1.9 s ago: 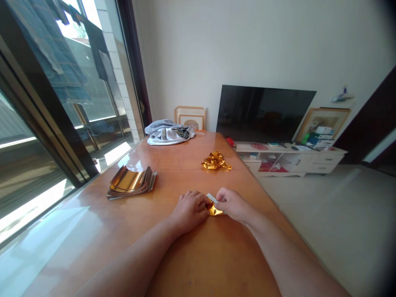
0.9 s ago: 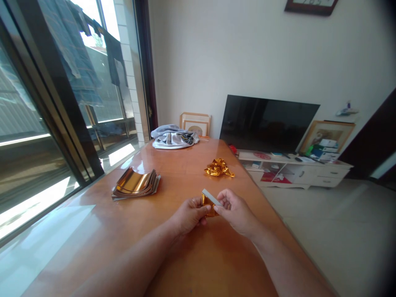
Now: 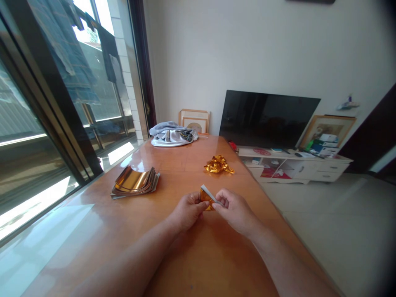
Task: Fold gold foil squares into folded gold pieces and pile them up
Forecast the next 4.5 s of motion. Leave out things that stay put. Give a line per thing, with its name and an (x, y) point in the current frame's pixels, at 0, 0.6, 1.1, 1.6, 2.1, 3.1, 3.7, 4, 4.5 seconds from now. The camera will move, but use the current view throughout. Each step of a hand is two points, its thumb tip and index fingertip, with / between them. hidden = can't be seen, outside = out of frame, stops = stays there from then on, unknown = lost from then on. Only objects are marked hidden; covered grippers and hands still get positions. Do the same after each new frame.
folded gold foil sheet: (207, 198) (206, 194) (204, 194) (209, 197) (206, 200) (205, 207) (206, 207) (208, 207) (205, 203)
left hand: (215, 204)/(212, 205) (209, 198)/(209, 199) (208, 198)/(207, 200) (212, 202)/(211, 203) (213, 204)/(211, 208) (206, 195)/(203, 203) (205, 194)/(203, 204) (204, 192)/(203, 203) (204, 191)/(204, 201)
right hand: (215, 205)/(218, 205) (216, 203)/(222, 204) (218, 201)/(217, 202) (219, 193)/(220, 201) (211, 200)/(215, 205) (210, 202)/(213, 208) (211, 202)/(212, 212) (212, 202)/(214, 211) (211, 201)/(211, 210)

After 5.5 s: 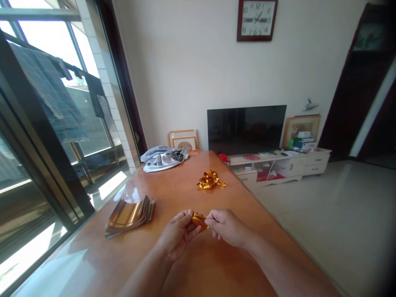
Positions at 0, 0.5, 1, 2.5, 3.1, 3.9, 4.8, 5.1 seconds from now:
folded gold foil sheet: (199, 220) (198, 220) (198, 220) (209, 225) (210, 223) (209, 226) (207, 222) (207, 221)
left hand: (194, 213)/(195, 216) (193, 212)/(193, 215) (190, 211)/(191, 214) (203, 212)/(203, 215) (196, 206)/(203, 214) (208, 214)/(207, 220) (199, 211)/(202, 215) (195, 209)/(197, 213)
right hand: (207, 221)/(209, 229) (208, 223)/(212, 232) (212, 223)/(214, 234) (209, 223)/(212, 224) (212, 220)/(216, 223) (209, 218)/(216, 226) (214, 218)/(219, 226) (215, 217)/(219, 225)

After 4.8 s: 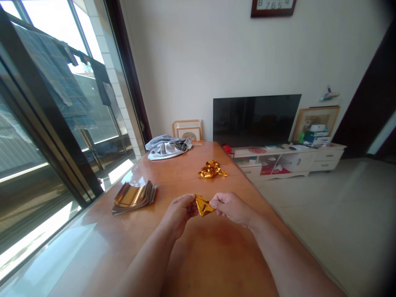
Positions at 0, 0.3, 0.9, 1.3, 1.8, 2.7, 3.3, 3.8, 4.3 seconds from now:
folded gold foil sheet: (204, 206) (204, 206) (208, 214) (204, 203) stops
left hand: (196, 196)/(199, 200) (193, 194)/(195, 198) (207, 211)/(210, 214) (202, 203)/(200, 202) (205, 204)/(202, 203) (207, 202)/(201, 202) (207, 200)/(208, 201) stops
right hand: (211, 203)/(216, 211) (212, 203)/(215, 210) (211, 209)/(214, 215) (213, 196)/(211, 201) (209, 203)/(208, 207) stops

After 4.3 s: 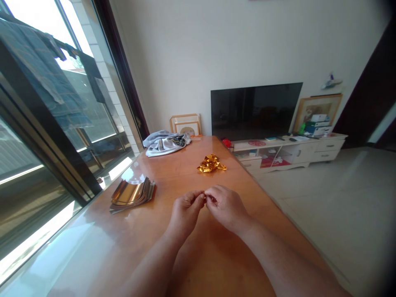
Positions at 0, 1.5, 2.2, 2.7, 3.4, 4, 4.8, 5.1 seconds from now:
folded gold foil sheet: (205, 198) (204, 200) (203, 200) (204, 199) (207, 206) (204, 210) (201, 214) (202, 214)
left hand: (205, 197)/(208, 197) (202, 199)/(205, 203) (201, 200)/(204, 200) (205, 198)/(209, 197) (209, 198)/(212, 192) (206, 198)/(205, 197) (205, 199)/(202, 201) (205, 198)/(201, 202)

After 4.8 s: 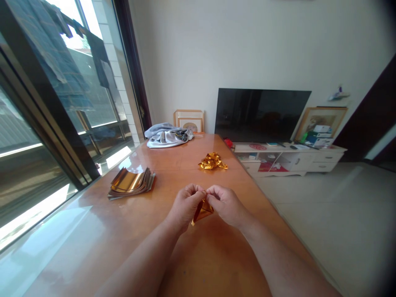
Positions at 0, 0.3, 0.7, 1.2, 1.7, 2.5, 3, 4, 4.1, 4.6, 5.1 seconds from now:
folded gold foil sheet: (202, 209) (203, 208) (206, 205) (214, 186) (205, 187) (207, 193) (205, 189) (205, 187) (205, 188) (205, 186) (200, 189)
left hand: (207, 194)/(203, 196) (207, 193)/(203, 197) (205, 188)/(205, 194) (205, 186)/(211, 191) (202, 186)/(204, 191) (208, 193)/(209, 195) (203, 191)/(202, 192) (206, 188)/(206, 191) (203, 187)/(203, 189) (199, 187)/(194, 185) (208, 194)/(205, 191)
right hand: (206, 194)/(207, 201) (206, 195)/(205, 200) (208, 193)/(209, 198) (223, 178)/(223, 182) (224, 178)/(223, 177) (211, 188)/(215, 188) (208, 187)/(208, 190) (208, 188)/(207, 189) (208, 188)/(207, 189) (212, 184)/(211, 185) (209, 188)/(208, 189)

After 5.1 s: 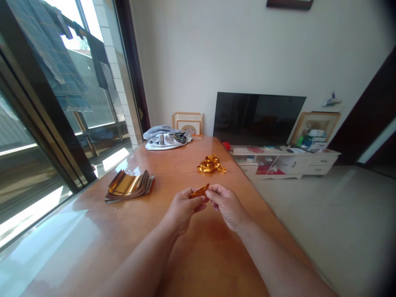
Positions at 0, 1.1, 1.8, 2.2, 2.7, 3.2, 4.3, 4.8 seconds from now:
folded gold foil sheet: (199, 192) (205, 189) (205, 189) (205, 189) (206, 191) stops
right hand: (208, 191)/(207, 192) (213, 188)/(211, 192) (213, 188)/(210, 192) (212, 188)/(210, 193) (212, 188)/(210, 194) (212, 190)/(213, 197) (212, 195)/(214, 198) (215, 191)/(216, 196)

